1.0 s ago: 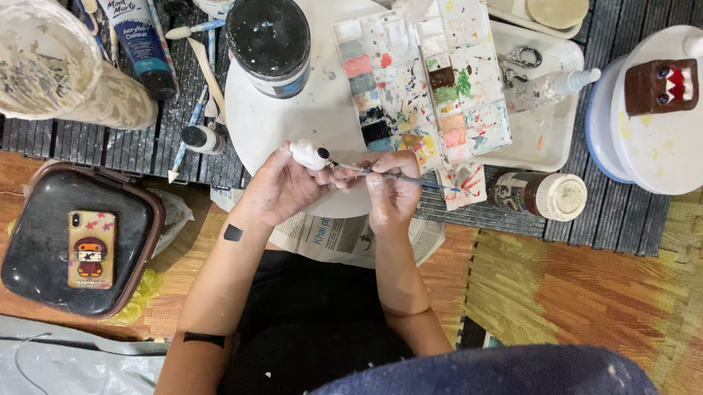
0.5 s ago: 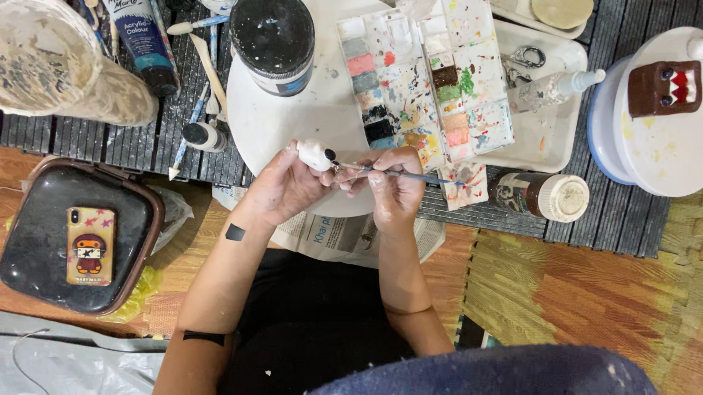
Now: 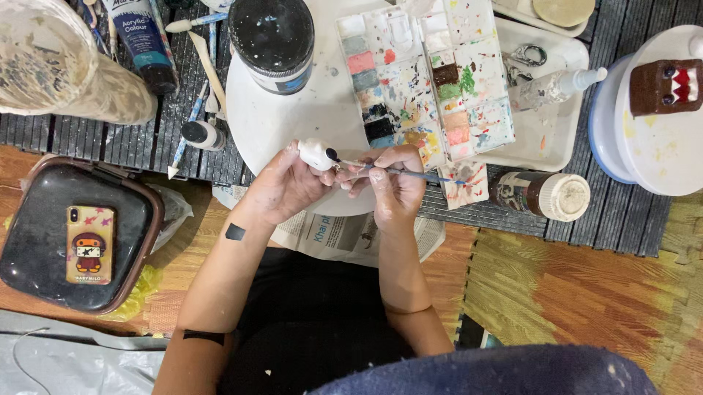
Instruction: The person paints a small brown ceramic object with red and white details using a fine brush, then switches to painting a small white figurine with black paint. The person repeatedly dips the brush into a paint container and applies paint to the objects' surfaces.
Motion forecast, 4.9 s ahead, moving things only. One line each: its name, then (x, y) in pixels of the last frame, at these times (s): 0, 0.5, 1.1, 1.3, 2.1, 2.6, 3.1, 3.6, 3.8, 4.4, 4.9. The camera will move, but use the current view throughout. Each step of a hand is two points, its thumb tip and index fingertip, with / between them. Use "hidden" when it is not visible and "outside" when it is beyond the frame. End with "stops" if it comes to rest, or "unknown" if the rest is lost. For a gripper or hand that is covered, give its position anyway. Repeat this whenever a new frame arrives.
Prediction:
small white figurine with black details: (316, 155) (315, 155) (316, 156) (317, 157) (322, 161) (330, 165) stops
fine blue paintbrush: (406, 172) (406, 172) (406, 190) (407, 192) (416, 196) (404, 196) stops
left hand: (289, 140)/(325, 163) (289, 142)/(322, 158) (289, 143)/(325, 163) (290, 146)/(328, 168) (324, 182)/(310, 151) (329, 181)/(321, 154) stops
right hand: (377, 166)/(382, 162) (377, 165)/(383, 160) (380, 181)/(391, 174) (372, 182)/(386, 177) (393, 181)/(398, 174) (375, 180)/(390, 174) (373, 181)/(387, 173) (376, 178)/(391, 172) (383, 180)/(394, 174) (376, 181)/(388, 175) (375, 181)/(388, 175)

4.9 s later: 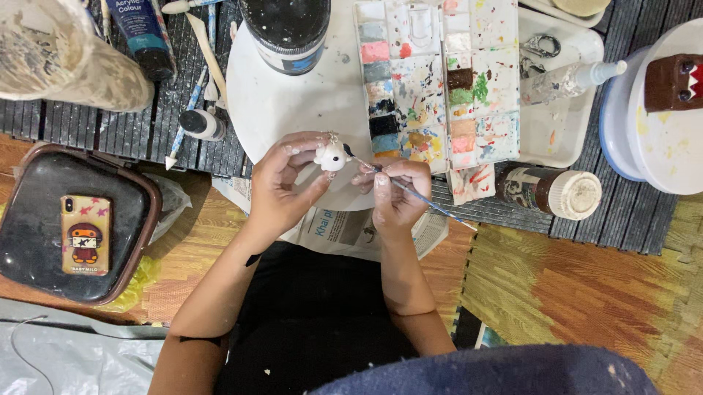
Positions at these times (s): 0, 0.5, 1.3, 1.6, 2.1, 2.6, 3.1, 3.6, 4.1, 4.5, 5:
small white figurine with black details: (332, 157) (333, 156) (334, 158) (335, 158) (336, 157) (335, 157) (332, 157) (332, 155) (335, 132) (326, 118) (322, 123)
fine blue paintbrush: (412, 191) (415, 188) (415, 193) (412, 197) (413, 197) (413, 198) (411, 195) (416, 193) (490, 166) (463, 134) (433, 90)
left hand: (331, 175)/(323, 144) (330, 175)/(324, 144) (330, 176)/(328, 147) (329, 175)/(329, 149) (330, 175)/(330, 149) (330, 174)/(328, 148) (331, 176)/(325, 145) (331, 174)/(325, 141) (331, 153)/(328, 119) (323, 142)/(314, 108) (319, 152)/(301, 120)
right hand: (380, 175)/(392, 169) (388, 172)/(399, 167) (386, 176)/(398, 170) (382, 179)/(395, 172) (380, 179)/(393, 172) (381, 179)/(394, 173) (383, 179)/(395, 172) (388, 175)/(401, 170) (481, 141)/(484, 122) (451, 119)/(461, 96) (436, 101)/(433, 61)

